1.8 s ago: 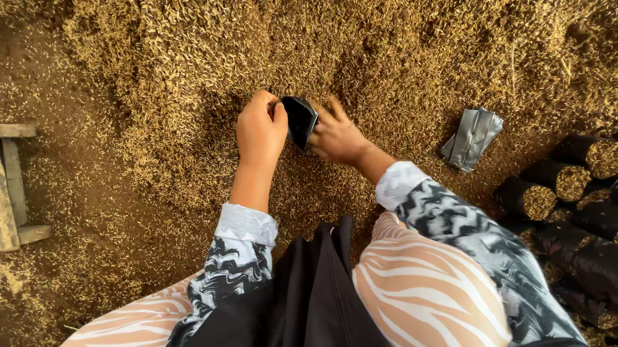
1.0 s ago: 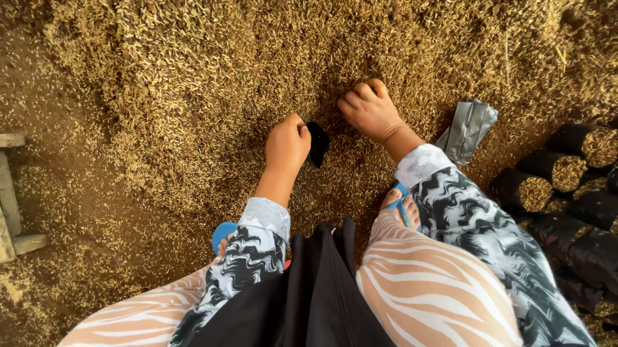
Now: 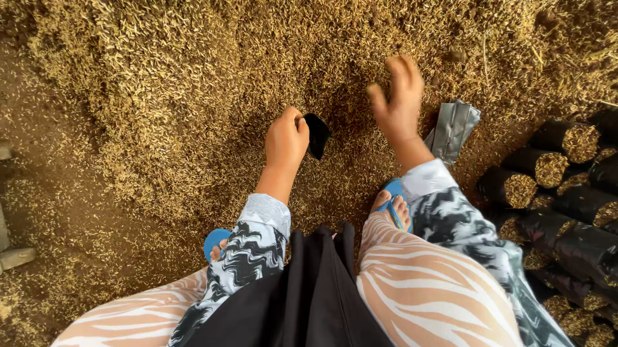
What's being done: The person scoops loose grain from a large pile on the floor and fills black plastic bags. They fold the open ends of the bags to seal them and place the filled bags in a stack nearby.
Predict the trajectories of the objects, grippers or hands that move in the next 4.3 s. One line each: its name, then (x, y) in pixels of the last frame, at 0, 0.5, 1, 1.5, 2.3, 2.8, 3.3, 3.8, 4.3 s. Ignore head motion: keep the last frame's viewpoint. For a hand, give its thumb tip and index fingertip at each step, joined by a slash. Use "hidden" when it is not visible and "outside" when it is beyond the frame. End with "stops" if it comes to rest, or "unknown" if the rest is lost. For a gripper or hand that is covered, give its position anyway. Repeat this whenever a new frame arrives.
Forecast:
small black plastic bag: (316, 135) (318, 136) (320, 133) (326, 129) (322, 129) (327, 131) (328, 133) (323, 137) (315, 130)
left hand: (303, 120)/(298, 120) (305, 120)/(301, 117) (305, 126)/(302, 117) (308, 125)/(307, 116) (305, 125)/(304, 116) (312, 119)/(310, 111) (315, 122)/(313, 122) (313, 122)/(313, 118) (309, 124)/(303, 124)
right hand: (375, 85)/(393, 56) (358, 98)/(362, 82) (322, 122)/(323, 111) (367, 96)/(376, 86) (555, 36)/(562, 20) (388, 84)/(393, 65) (360, 111)/(358, 96) (329, 128)/(330, 116) (326, 148)/(316, 137)

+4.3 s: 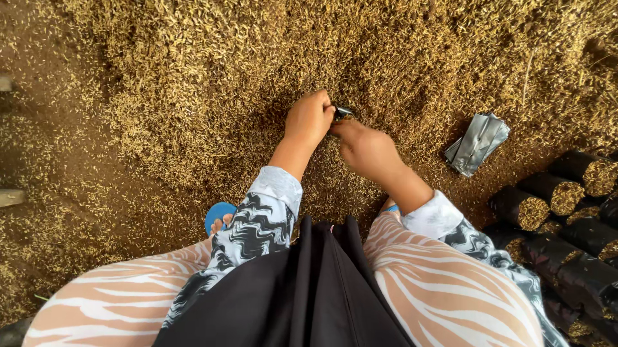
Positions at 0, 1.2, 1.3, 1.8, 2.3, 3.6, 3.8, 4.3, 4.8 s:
left hand: (332, 111)/(326, 111) (339, 142)/(332, 141) (338, 140)/(333, 141) (338, 139)/(335, 142) (338, 120)/(332, 117) (337, 110)/(335, 111) (338, 112)/(336, 111) (349, 125)/(340, 119) (330, 123)/(314, 115)
right hand: (349, 136)/(342, 124) (353, 132)/(346, 121) (356, 137)/(346, 121) (352, 147)/(347, 134) (363, 137)/(355, 125) (346, 150)/(344, 118) (349, 153)/(343, 124) (377, 117)/(381, 104) (362, 126)/(364, 116)

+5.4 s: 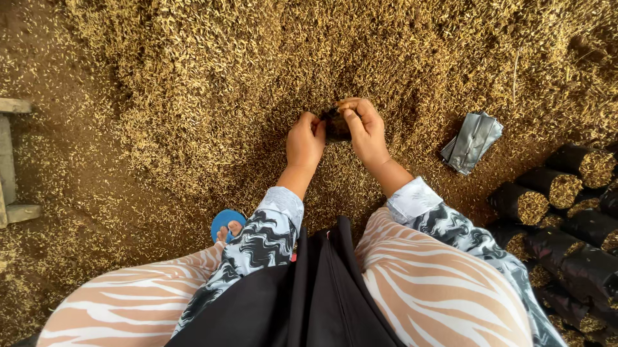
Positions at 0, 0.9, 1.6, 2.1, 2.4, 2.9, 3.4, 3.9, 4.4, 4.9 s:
left hand: (323, 123)/(316, 125) (327, 133)/(318, 141) (328, 135)/(320, 137) (327, 138)/(322, 142) (327, 136)/(320, 140) (327, 122)/(317, 125) (334, 133)/(317, 144) (331, 134)/(318, 147) (327, 137)/(323, 145) (326, 140)/(319, 147)
right hand: (348, 112)/(344, 107) (384, 105)/(403, 86) (345, 112)/(342, 105) (348, 154)/(332, 128) (351, 148)/(334, 127) (349, 151)/(334, 133) (351, 87)/(354, 52) (365, 92)/(364, 84) (346, 142)/(332, 125) (349, 154)/(329, 128)

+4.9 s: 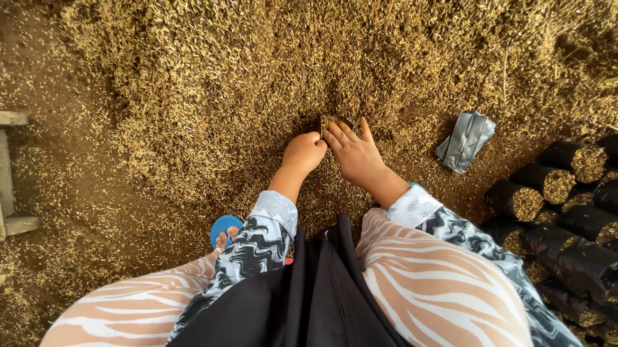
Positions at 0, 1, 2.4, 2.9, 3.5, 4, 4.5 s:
left hand: (324, 142)/(317, 149) (321, 133)/(309, 146) (324, 119)/(319, 116) (321, 129)/(310, 121) (316, 127)/(306, 135) (314, 133)/(308, 137) (313, 134)/(309, 134)
right hand: (347, 155)/(326, 130) (362, 109)/(363, 111) (335, 120)/(339, 113) (335, 132)/(350, 124) (367, 141)/(375, 129) (338, 131)/(332, 116) (321, 167)/(322, 133)

